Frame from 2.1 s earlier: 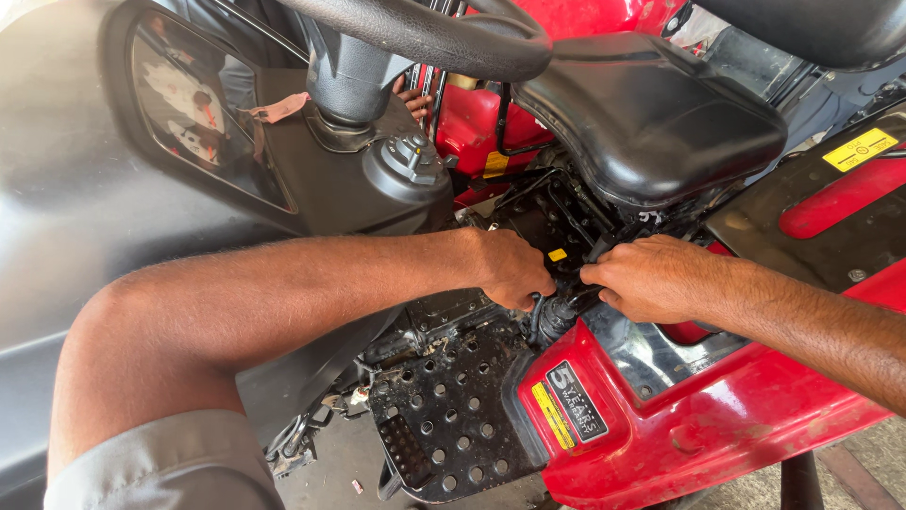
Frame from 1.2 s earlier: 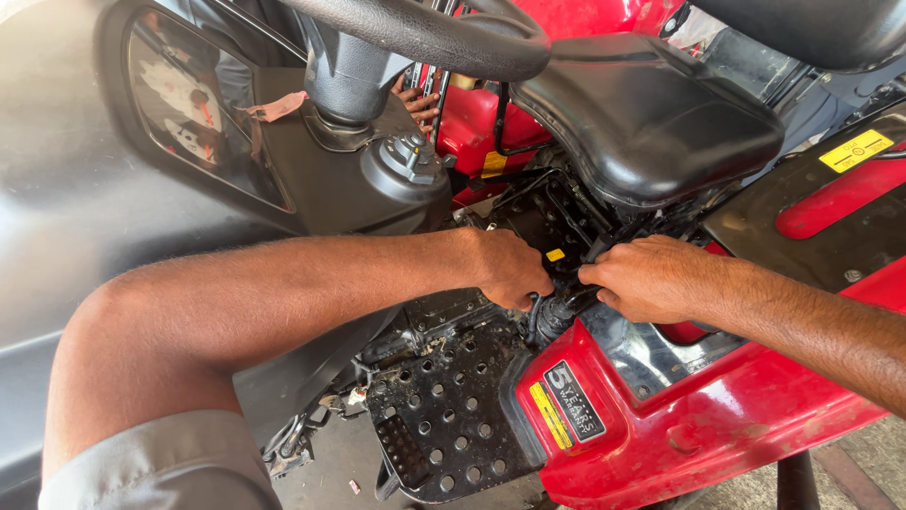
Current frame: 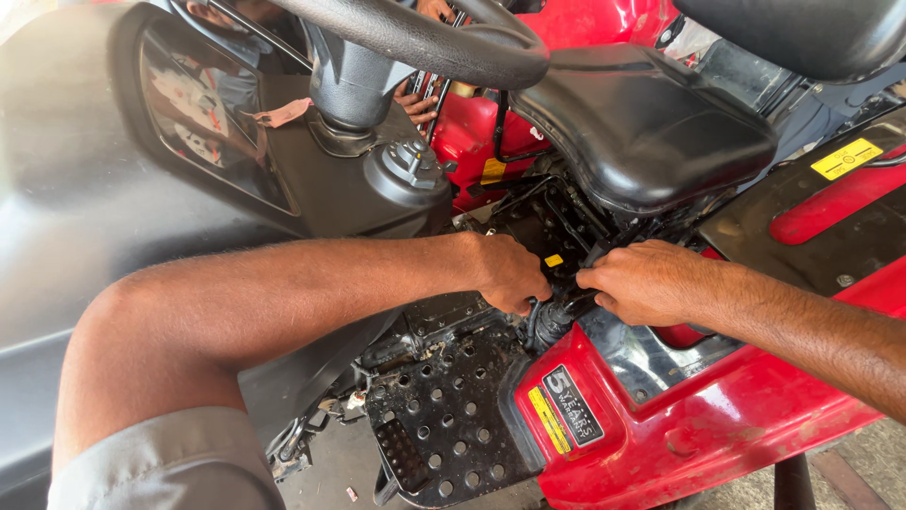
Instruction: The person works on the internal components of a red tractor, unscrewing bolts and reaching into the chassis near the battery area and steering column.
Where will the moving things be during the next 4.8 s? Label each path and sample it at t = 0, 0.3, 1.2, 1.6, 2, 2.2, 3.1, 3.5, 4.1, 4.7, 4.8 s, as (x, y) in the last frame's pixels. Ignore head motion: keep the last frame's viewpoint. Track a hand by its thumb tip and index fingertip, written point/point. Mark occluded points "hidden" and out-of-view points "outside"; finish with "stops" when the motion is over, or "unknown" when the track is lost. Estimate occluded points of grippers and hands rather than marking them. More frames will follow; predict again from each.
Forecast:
left hand: (524, 316)/(536, 301) (524, 317)/(534, 302) (519, 181)/(514, 168) (501, 132)/(491, 118) (495, 137)/(486, 124) (492, 140)/(483, 127) (487, 140)/(478, 128) (488, 142)/(481, 131) (543, 177)/(543, 167) (549, 274)/(542, 256) (527, 281)/(521, 262)
right hand: (603, 305)/(592, 292) (603, 304)/(592, 291) (608, 311)/(596, 298) (634, 335)/(613, 311) (622, 348)/(622, 335) (624, 347)/(622, 333) (624, 357)/(627, 343) (625, 352)/(627, 340) (634, 333)/(618, 321) (621, 323)/(600, 295) (621, 325)/(602, 300)

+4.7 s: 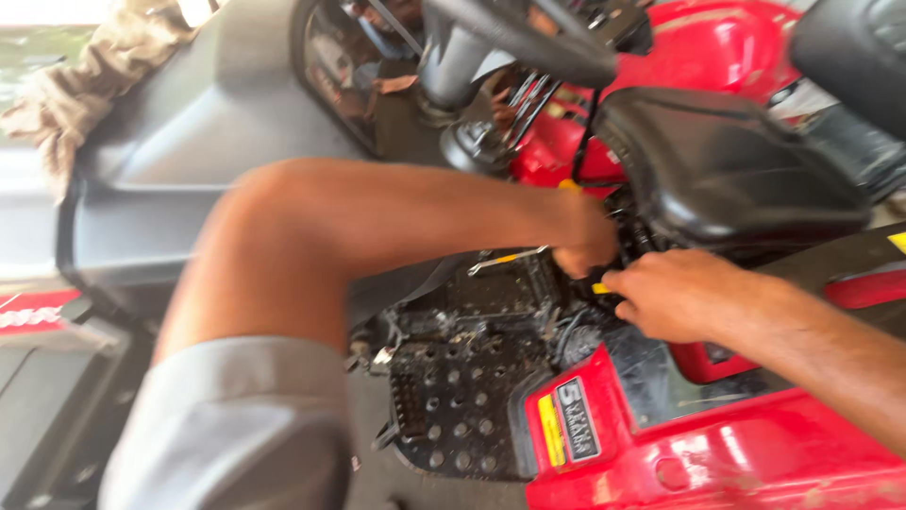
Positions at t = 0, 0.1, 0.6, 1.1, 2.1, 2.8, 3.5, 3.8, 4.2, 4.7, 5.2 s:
left hand: (573, 272)/(572, 256) (550, 272)/(550, 257) (528, 265)/(532, 257) (547, 280)/(556, 274) (550, 303)/(560, 295) (558, 324)/(596, 323) (557, 324)/(594, 325) (556, 323)/(593, 326) stops
right hand: (621, 315)/(610, 289) (621, 318)/(611, 295) (613, 341)/(610, 325) (608, 343)/(613, 331) (606, 335)/(611, 322) (602, 324)/(618, 316) (603, 325)/(615, 315) (606, 326)/(617, 316) (606, 328)/(614, 315) stops

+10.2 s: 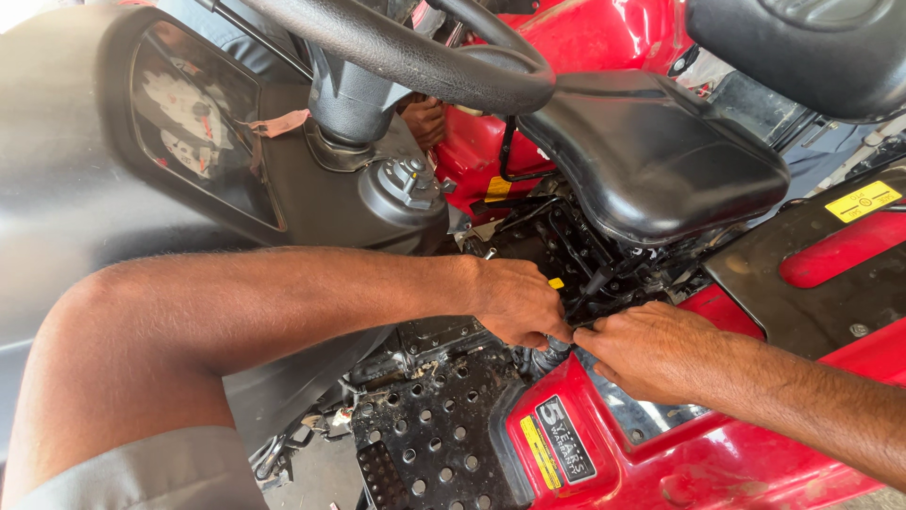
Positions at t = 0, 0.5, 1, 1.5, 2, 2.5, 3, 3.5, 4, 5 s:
left hand: (542, 352)/(563, 344) (543, 350)/(563, 343) (543, 350)/(555, 341) (540, 350)/(555, 341) (538, 351)/(553, 342) (538, 350)/(549, 341) stops

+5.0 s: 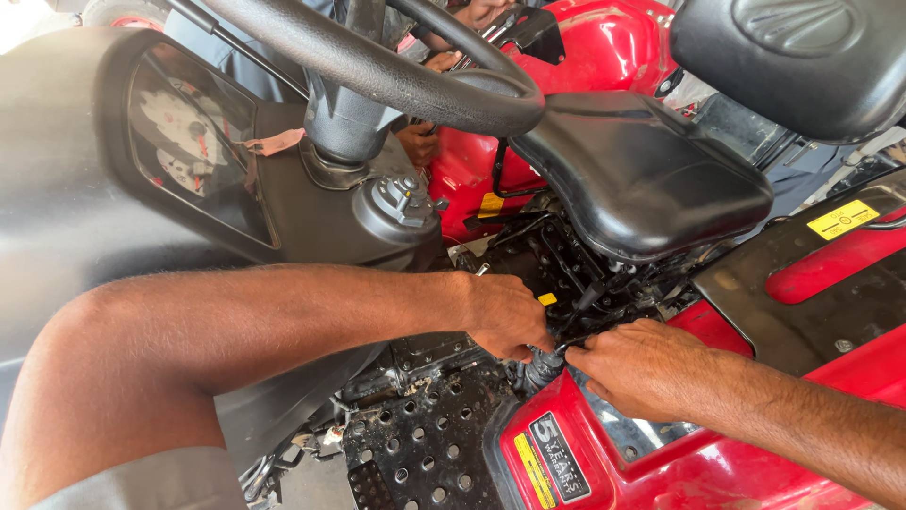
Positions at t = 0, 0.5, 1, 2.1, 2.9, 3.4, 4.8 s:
left hand: (527, 363)/(537, 352) (528, 364)/(537, 351) (527, 362)/(537, 350) (526, 362)/(537, 351) (526, 359)/(539, 349) (525, 358)/(537, 349) (516, 324)/(526, 310)
right hand: (593, 391)/(592, 368) (592, 391)/(593, 368) (591, 391)/(592, 368) (591, 391)/(583, 363) (595, 386)/(589, 365) (594, 385)/(589, 363) (609, 316)/(606, 297)

